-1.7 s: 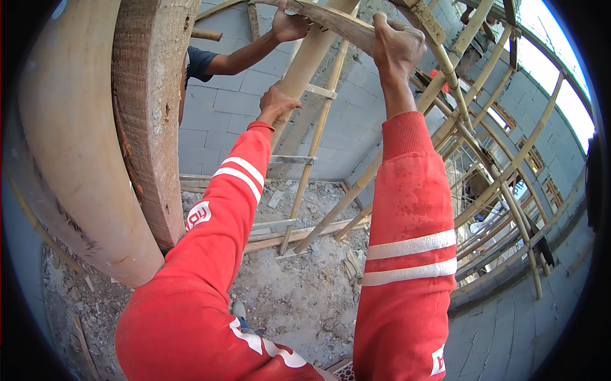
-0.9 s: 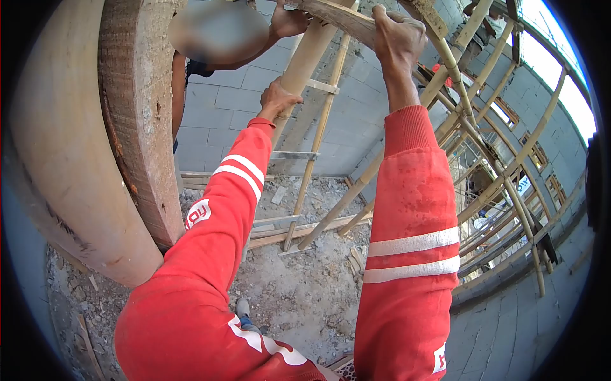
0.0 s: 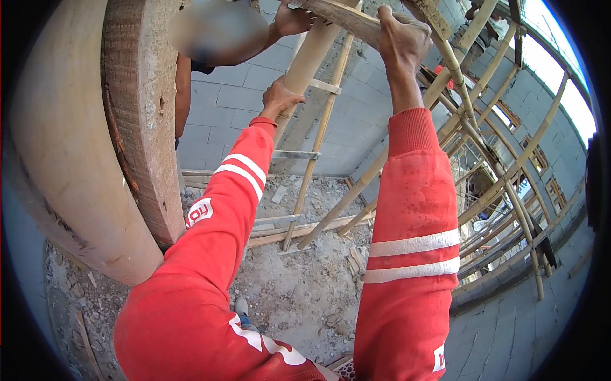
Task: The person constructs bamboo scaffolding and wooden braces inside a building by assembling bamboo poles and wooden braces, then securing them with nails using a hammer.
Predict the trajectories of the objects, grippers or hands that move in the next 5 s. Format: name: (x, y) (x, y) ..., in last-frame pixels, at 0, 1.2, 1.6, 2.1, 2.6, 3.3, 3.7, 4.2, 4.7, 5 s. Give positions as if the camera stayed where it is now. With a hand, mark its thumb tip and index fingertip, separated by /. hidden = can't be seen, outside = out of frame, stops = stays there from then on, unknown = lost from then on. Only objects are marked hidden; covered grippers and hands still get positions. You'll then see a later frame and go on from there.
wooden brace plank: (349, 18) (348, 19) (348, 19) (348, 17) (348, 17) (344, 16) (331, 11) stops
left hand: (304, 101)/(292, 80) (303, 101)/(290, 81) (303, 102)/(290, 82) (304, 102)/(290, 83) (303, 102)/(290, 82) (302, 103)/(286, 85) (296, 234)/(289, 219) (154, 298)/(121, 277) (186, 265)/(147, 231) (181, 261)/(147, 242)
right hand: (385, 6)/(388, 21) (384, 10)/(386, 11) (384, 9)/(387, 12) (384, 11)/(389, 14) (388, 10)/(389, 13) (387, 11)/(389, 13) (352, 27)/(378, 26) (365, 39)/(371, 32) (362, 41)/(367, 34) (361, 46)/(366, 36)

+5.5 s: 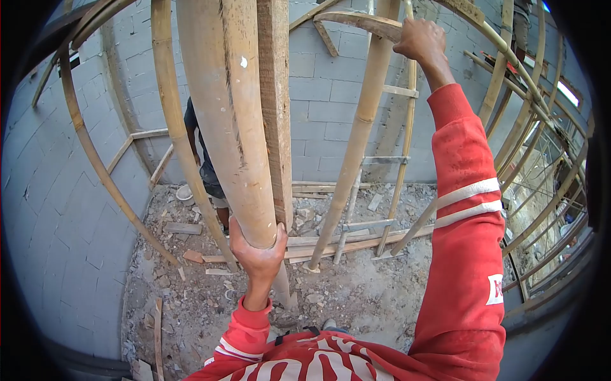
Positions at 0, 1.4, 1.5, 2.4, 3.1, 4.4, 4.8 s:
wooden brace plank: (372, 24) (359, 23) stops
left hand: (281, 225)/(256, 214) (277, 231)/(241, 208) (269, 229)/(232, 215) (253, 204)/(222, 198) (250, 217)/(234, 219) (285, 221)/(250, 223) (295, 225)/(259, 224)
right hand: (406, 45)/(411, 35) (364, 262)/(369, 261) (368, 271)/(368, 278) (372, 366)/(372, 373) (401, 309)/(402, 311) (414, 26)/(422, 25) (339, 124)/(345, 105)

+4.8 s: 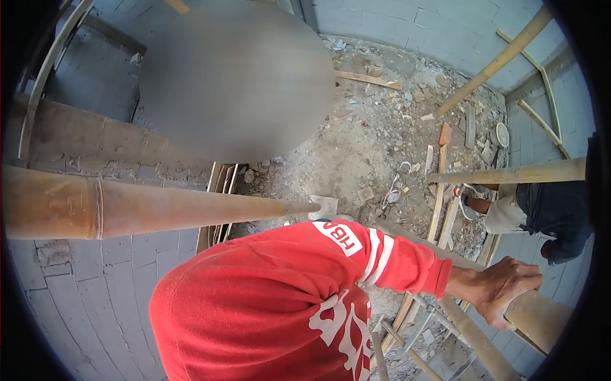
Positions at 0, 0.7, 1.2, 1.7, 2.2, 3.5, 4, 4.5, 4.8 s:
left hand: (503, 323)/(522, 288) (487, 233)/(486, 195) outside outside (372, 86)/(376, 76) (487, 311)/(528, 304) unknown

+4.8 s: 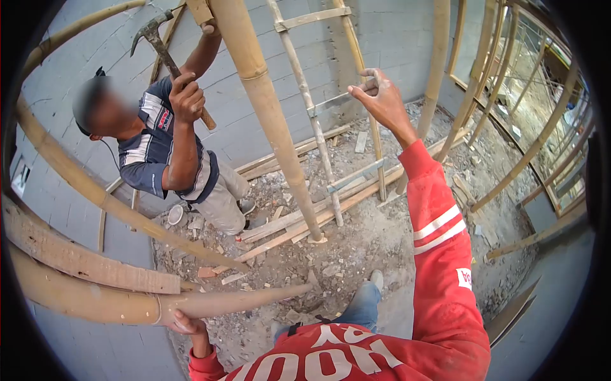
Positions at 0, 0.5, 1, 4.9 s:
left hand: (172, 310)/(164, 293) (169, 307)/(175, 301) (228, 253)/(198, 276) unknown
right hand: (348, 89)/(359, 76) (253, 29)/(264, 33) (227, 42)/(241, 42) unknown

